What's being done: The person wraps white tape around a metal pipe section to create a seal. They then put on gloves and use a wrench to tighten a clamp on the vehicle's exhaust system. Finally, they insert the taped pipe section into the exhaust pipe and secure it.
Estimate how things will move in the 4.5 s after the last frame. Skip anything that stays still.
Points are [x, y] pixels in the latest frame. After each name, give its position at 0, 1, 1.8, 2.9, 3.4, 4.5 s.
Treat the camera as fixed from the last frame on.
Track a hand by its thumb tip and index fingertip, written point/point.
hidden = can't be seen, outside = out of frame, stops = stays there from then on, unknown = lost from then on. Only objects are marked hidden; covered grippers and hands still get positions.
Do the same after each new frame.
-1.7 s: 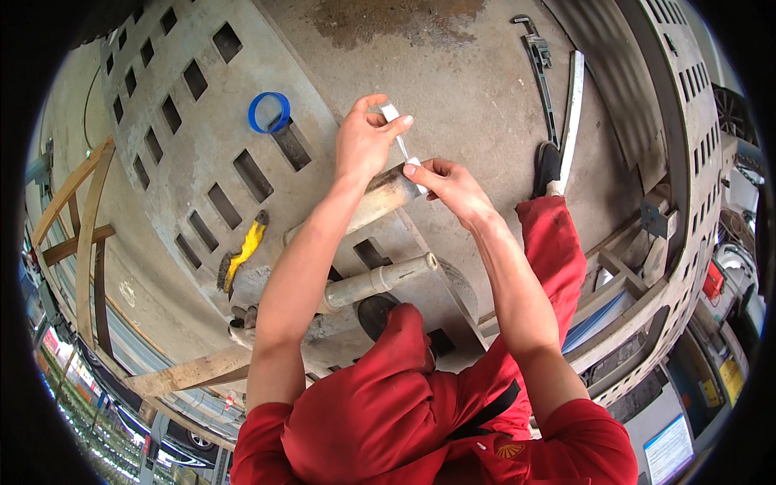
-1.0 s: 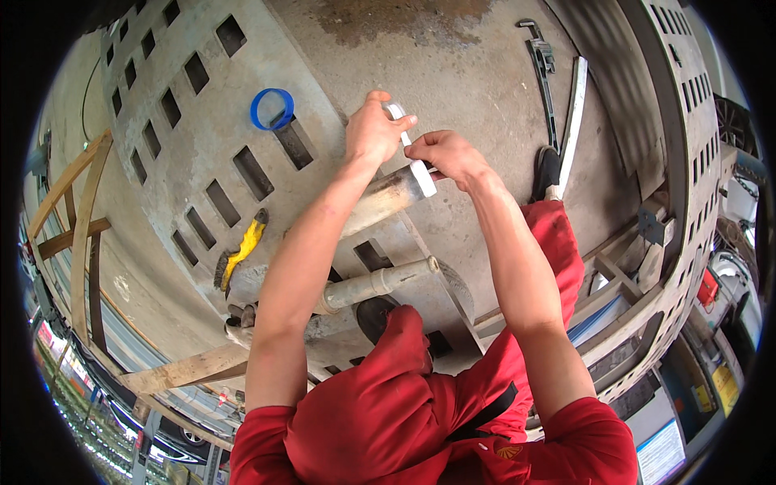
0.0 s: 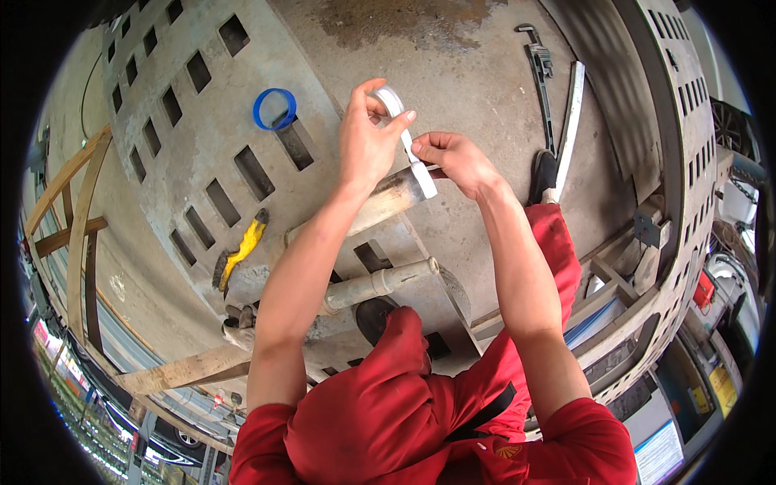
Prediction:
roll of white tape: [388, 101] [393, 116] [400, 147] hidden hidden hidden
U-shaped metal pipe: [373, 206] [321, 228] [317, 234] [319, 235] [317, 233] [311, 236]
left hand: [411, 114]/[379, 83] [419, 131]/[384, 96] [424, 163]/[387, 125] [413, 211]/[412, 160] [417, 205]/[427, 161] [414, 208]/[424, 163]
right hand: [413, 145]/[409, 151] [414, 180]/[411, 179] [414, 179]/[408, 161] [441, 206]/[437, 213] [434, 209]/[438, 238] [426, 203]/[422, 203]

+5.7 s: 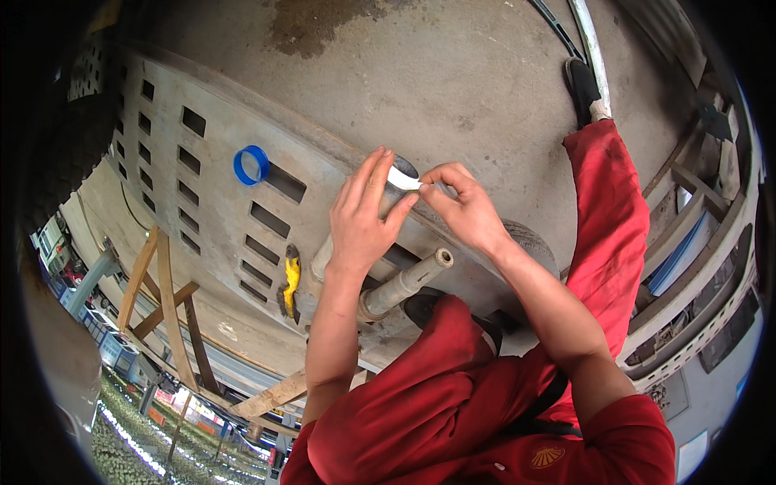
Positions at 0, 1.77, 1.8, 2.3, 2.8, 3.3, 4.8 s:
right hand: [424, 190]/[424, 185] [422, 183]/[424, 177] [422, 184]/[424, 176] [436, 200]/[434, 194] [432, 201]/[437, 202] [422, 186]/[427, 186] [422, 182]/[423, 176]

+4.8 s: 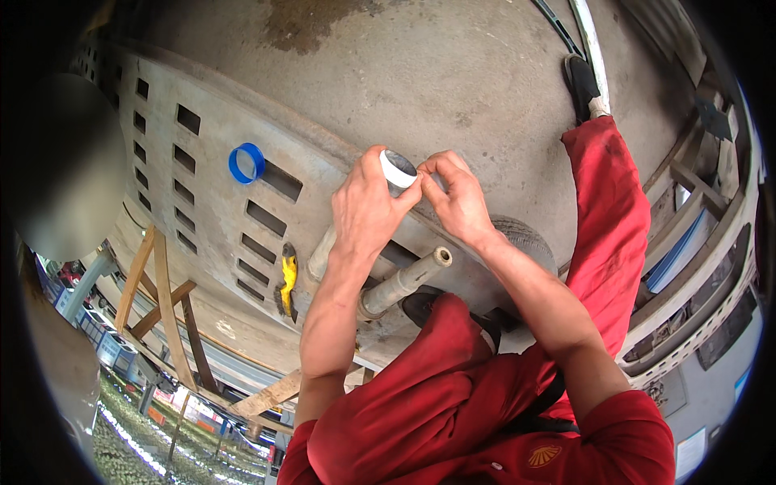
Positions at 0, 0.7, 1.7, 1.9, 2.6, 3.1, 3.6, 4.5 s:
roll of white tape: hidden hidden [441, 179] [441, 175] [445, 152] [448, 134] [381, 200] [262, 334]
U-shaped metal pipe: [323, 256] [328, 249] [319, 257] [319, 256] [343, 248] [357, 241] [380, 208] [333, 269]
left hand: [417, 180]/[380, 150] [414, 180]/[381, 151] [413, 177]/[376, 149] [413, 175]/[376, 149] [440, 203]/[424, 174] [445, 200]/[427, 177] [453, 158]/[448, 156] [314, 335]/[254, 324]
right hand: [422, 179]/[422, 173] [418, 174]/[418, 167] [424, 183]/[422, 175] [420, 178]/[420, 171] [435, 122]/[438, 131] [427, 99]/[423, 109] [288, 212]/[294, 199] [233, 324]/[242, 322]

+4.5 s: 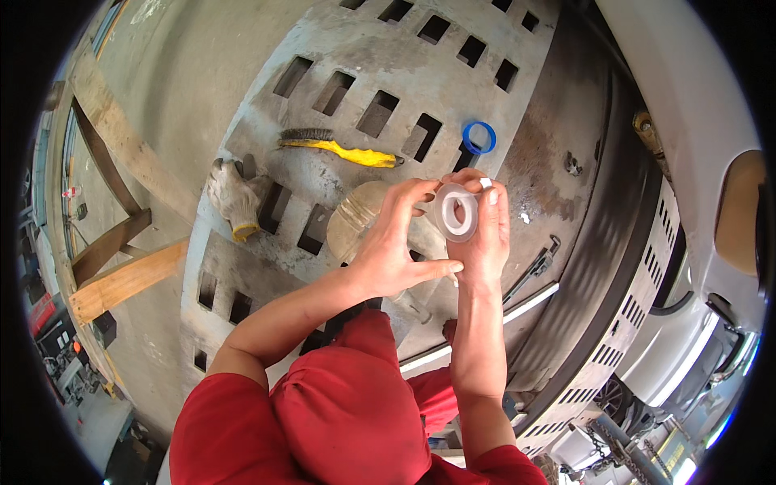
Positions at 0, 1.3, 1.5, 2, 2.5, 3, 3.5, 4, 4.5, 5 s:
roll of white tape: [456, 212] [423, 213] [415, 211] [422, 224] [406, 225] [348, 206] [324, 188] [316, 176] [310, 179] [325, 173]
left hand: [452, 262]/[436, 184] [422, 228]/[414, 196] [417, 224]/[414, 207] [422, 269]/[408, 206] [404, 247]/[396, 201] [341, 231]/[339, 183] [314, 208]/[313, 167] [320, 194]/[304, 163] [305, 197]/[296, 163] [310, 194]/[296, 160]
right hand: [485, 193]/[463, 187] [450, 252]/[450, 240] [439, 241]/[439, 238] [434, 247]/[439, 248] [409, 255]/[425, 255] [436, 268]/[439, 254] [442, 274]/[439, 267] [438, 273]/[435, 265] [437, 281]/[433, 273] [456, 280]/[439, 275]

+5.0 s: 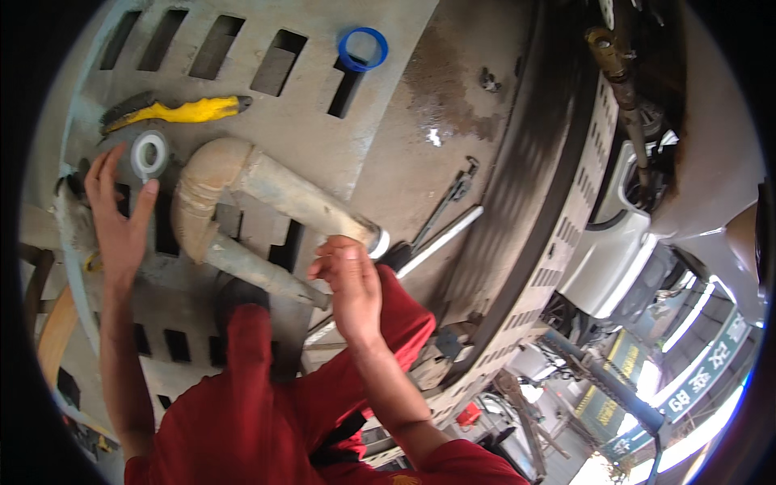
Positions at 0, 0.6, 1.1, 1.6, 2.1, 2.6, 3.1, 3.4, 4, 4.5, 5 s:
grey work glove with yellow cuff: [75, 224] [75, 224] [75, 224] [64, 225] [317, 214] [427, 247] [427, 212] [434, 201] [447, 165] hidden hidden
left hand: [145, 184]/[122, 146] [158, 207]/[236, 171] [229, 304]/[236, 250] [39, 265]/[36, 258] [265, 261]/[269, 238] [401, 295]/[423, 291] [421, 230]/[428, 221] [440, 205]/[439, 205] [484, 164]/[470, 157] [332, 130]/[308, 150] [91, 218]/[81, 214]
right hand: [351, 250]/[328, 245] [390, 287]/[368, 244] [426, 211]/[441, 186] [187, 317]/[198, 293] [309, 287]/[339, 243] [431, 255]/[416, 261] [403, 240]/[402, 247] [423, 238]/[419, 250] [428, 225]/[430, 236] [324, 258]/[334, 255] [257, 267]/[263, 257]

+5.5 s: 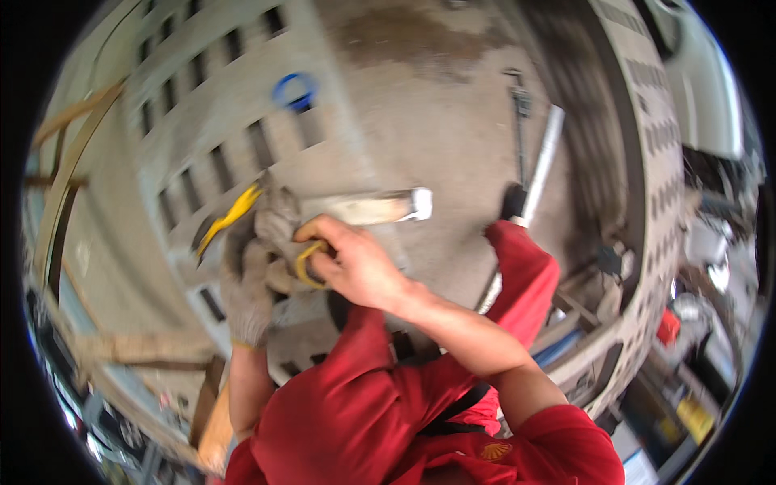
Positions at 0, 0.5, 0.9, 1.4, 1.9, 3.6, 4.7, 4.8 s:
U-shaped metal pipe: [346, 209] [346, 209] [346, 209] [346, 209] [346, 209] [318, 212] [296, 214] [295, 214]
grey work glove with yellow cuff: [284, 228] [414, 203] [411, 180] [459, 161] hidden hidden hidden hidden
left hand: [267, 244]/[257, 220] [377, 237]/[372, 213] [395, 221]/[405, 219] [413, 213]/[408, 209] [480, 243]/[470, 236] [403, 246]/[398, 234] [418, 197]/[420, 176] [420, 206]/[420, 180]
right hand: [310, 255]/[309, 235] [394, 230]/[418, 234] [422, 191]/[425, 200] [461, 150]/[442, 135] [478, 142]/[441, 133] [421, 217]/[408, 231] [419, 226]/[416, 235] [418, 227]/[416, 233]

